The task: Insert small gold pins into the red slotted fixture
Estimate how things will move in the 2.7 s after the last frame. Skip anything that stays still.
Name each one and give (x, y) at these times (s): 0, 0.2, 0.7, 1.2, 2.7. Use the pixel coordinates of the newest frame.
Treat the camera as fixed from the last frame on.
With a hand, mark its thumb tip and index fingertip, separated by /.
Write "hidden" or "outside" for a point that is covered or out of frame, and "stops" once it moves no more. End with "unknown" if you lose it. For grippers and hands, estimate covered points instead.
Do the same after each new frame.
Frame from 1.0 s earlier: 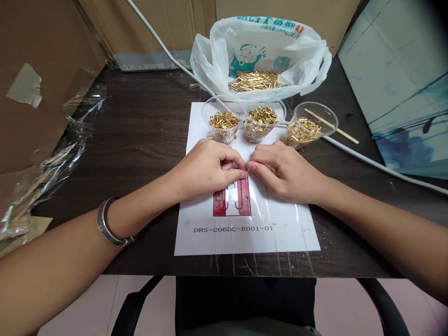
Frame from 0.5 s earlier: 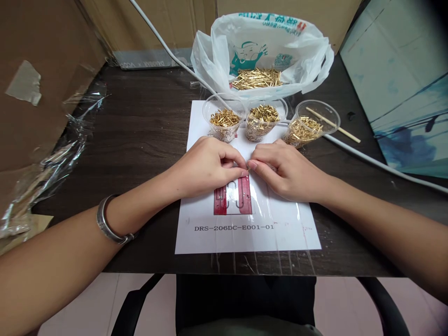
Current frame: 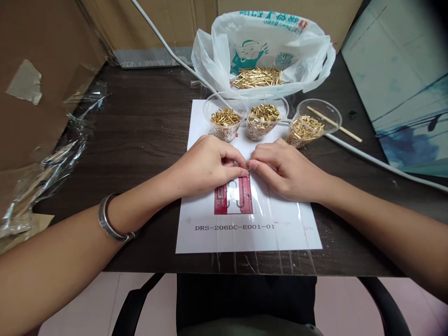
right hand: (249, 165)/(260, 176) (249, 165)/(260, 176) (249, 166)/(258, 176) (249, 170)/(259, 179) (303, 123)/(308, 117)

